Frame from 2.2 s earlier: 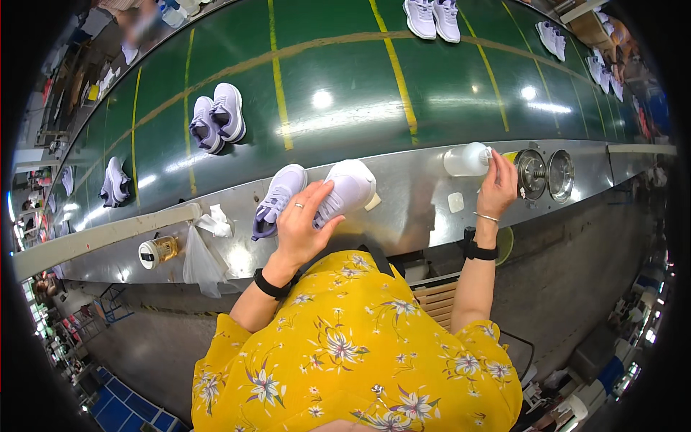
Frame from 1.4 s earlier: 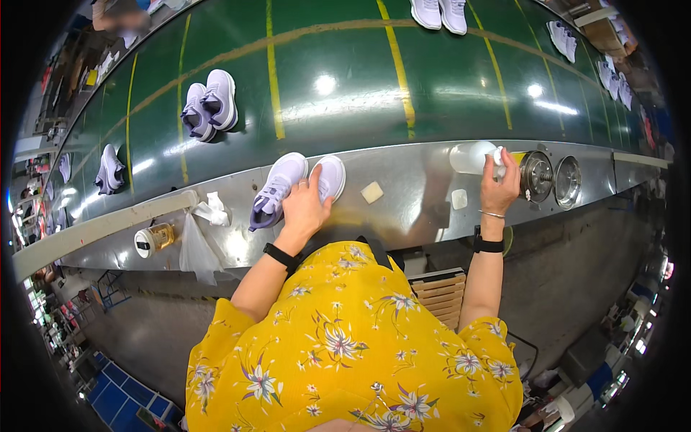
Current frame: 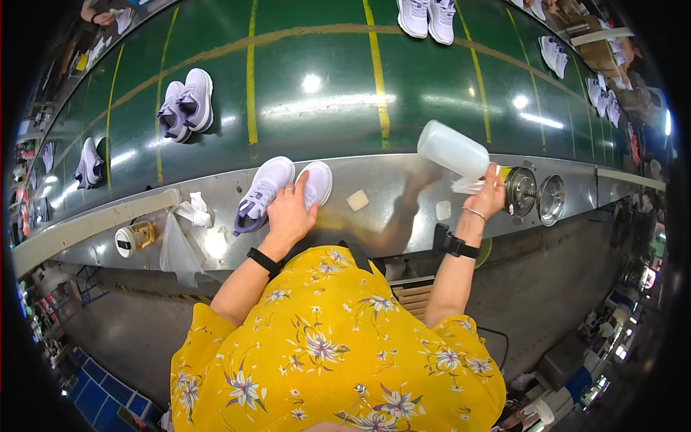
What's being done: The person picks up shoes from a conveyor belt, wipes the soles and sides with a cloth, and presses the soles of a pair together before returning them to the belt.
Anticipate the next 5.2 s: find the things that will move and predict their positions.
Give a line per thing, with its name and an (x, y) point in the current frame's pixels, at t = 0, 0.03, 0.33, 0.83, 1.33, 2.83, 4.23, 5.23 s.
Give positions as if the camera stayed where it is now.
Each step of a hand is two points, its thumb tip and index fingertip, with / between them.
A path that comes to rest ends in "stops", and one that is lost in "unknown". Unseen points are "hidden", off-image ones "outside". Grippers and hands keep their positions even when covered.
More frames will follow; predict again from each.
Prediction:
translucent plastic bottle: (456, 150) (457, 152) (453, 164) stops
small white cloth: (469, 186) (474, 185) (476, 170) (471, 165) hidden hidden hidden (338, 194)
right hand: (488, 165)/(488, 163) (490, 164)/(494, 163) (463, 162)/(481, 159) (462, 168)/(466, 162) (328, 175)/(328, 171) (332, 171)/(331, 169) (330, 171)/(330, 166) (336, 172)/(335, 169)

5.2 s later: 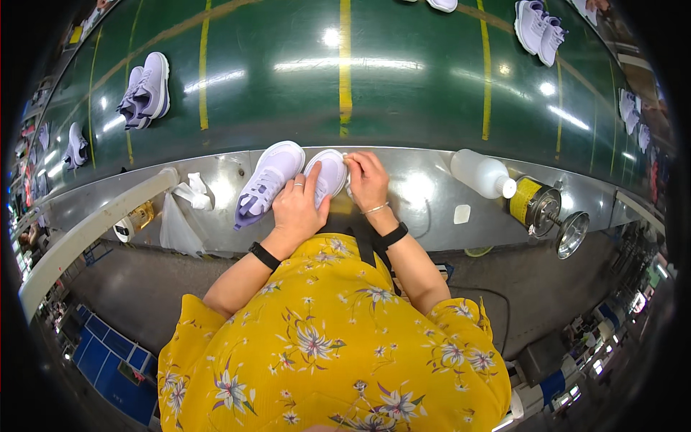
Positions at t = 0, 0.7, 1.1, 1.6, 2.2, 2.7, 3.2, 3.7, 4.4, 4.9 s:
lavender sneaker: (326, 178) (327, 179) (281, 236) stops
lavender sneaker: (269, 183) (269, 183) (274, 172) (281, 177) (282, 175) (278, 182) (236, 190) (343, 190) (338, 189) (336, 187)
small white cloth: (349, 186) (354, 197) (368, 182) hidden hidden (374, 172) (340, 191) (393, 209) (372, 192) (354, 178)
left hand: (326, 196)/(318, 161) (328, 198)/(319, 164) (298, 197)/(284, 170) (287, 196)/(269, 171) (290, 203)/(275, 172) (286, 207)/(269, 178) (249, 214)/(224, 192) (336, 200)/(355, 198) (327, 201)/(357, 195) (330, 203)/(357, 196)
right hand: (348, 159)/(347, 155) (356, 171)/(356, 168) (368, 148)/(368, 144) (286, 143)/(286, 142) (286, 144)/(286, 144) (369, 154)/(367, 153) (344, 171)/(339, 171) (404, 187)/(400, 182) (369, 189)/(369, 186) (366, 188)/(367, 183)

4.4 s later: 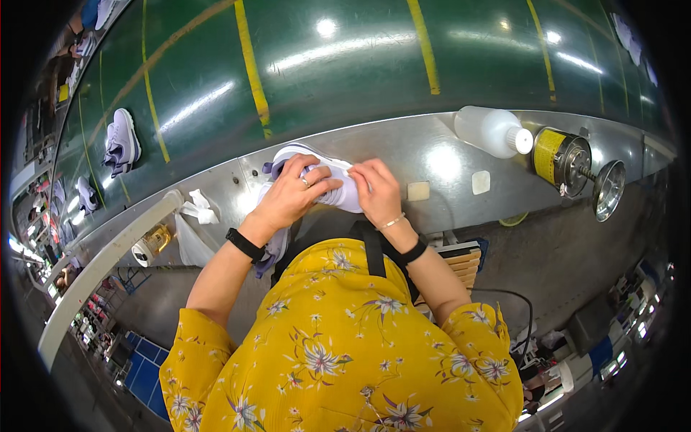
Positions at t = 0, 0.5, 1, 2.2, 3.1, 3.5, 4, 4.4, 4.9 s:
small white cloth: (362, 176) (337, 165) hidden hidden (374, 200) (375, 197) (380, 198) (383, 195) (381, 191)

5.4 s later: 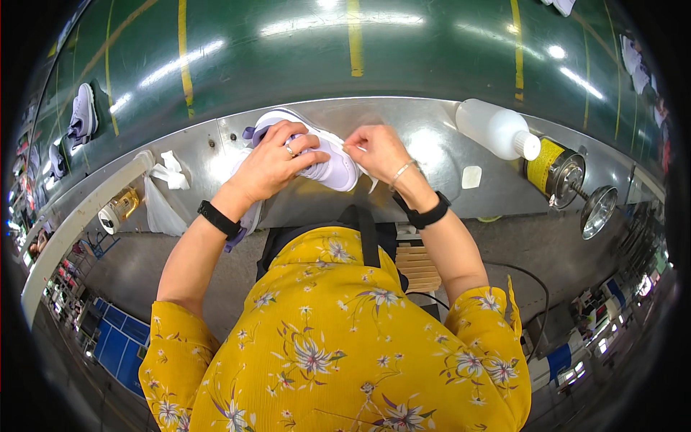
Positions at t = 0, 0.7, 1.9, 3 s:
small white cloth: (367, 176) (352, 145) (364, 184) (370, 190)
left hand: (297, 167)/(326, 157) (296, 165)/(325, 155) (292, 166)/(318, 142) (293, 177)/(310, 162)
right hand: (345, 146)/(346, 144) (340, 143)/(342, 139) (360, 161)/(361, 156) (374, 174)/(374, 170)

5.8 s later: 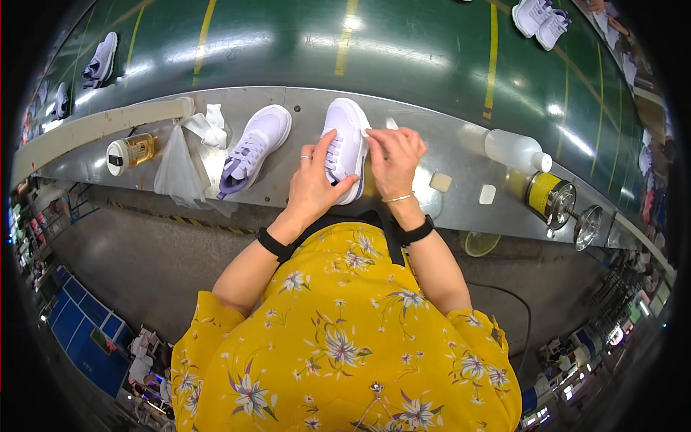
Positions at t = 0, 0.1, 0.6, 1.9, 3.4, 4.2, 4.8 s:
small white cloth: (390, 124) (392, 127) (392, 127) (392, 127) (477, 179) (534, 166) (509, 187)
left hand: (350, 180)/(331, 132) (353, 180)/(333, 133) (346, 171)/(324, 128) (349, 173)/(328, 130) (346, 168)/(327, 124) stops
right hand: (374, 144)/(375, 137) (366, 149)/(367, 143) (361, 147)/(361, 142) (355, 113)/(354, 110) (485, 168)/(486, 161) (525, 154)/(539, 155) (538, 181)/(535, 173)

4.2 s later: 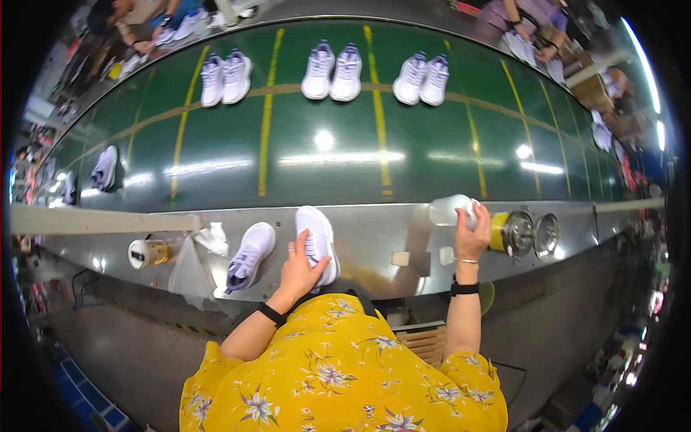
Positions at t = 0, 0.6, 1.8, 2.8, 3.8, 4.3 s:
small white cloth: (471, 215) (469, 242) (458, 238) (331, 238) (313, 211) (323, 225)
left hand: (326, 260)/(304, 230) (326, 261)/(303, 230) (328, 267)/(302, 234) (332, 270)/(306, 233) stops
right hand: (463, 209)/(474, 205) (491, 226)/(488, 220) (465, 226)/(469, 220) (331, 236)/(329, 232) (318, 217)/(318, 213) (327, 231)/(326, 225)

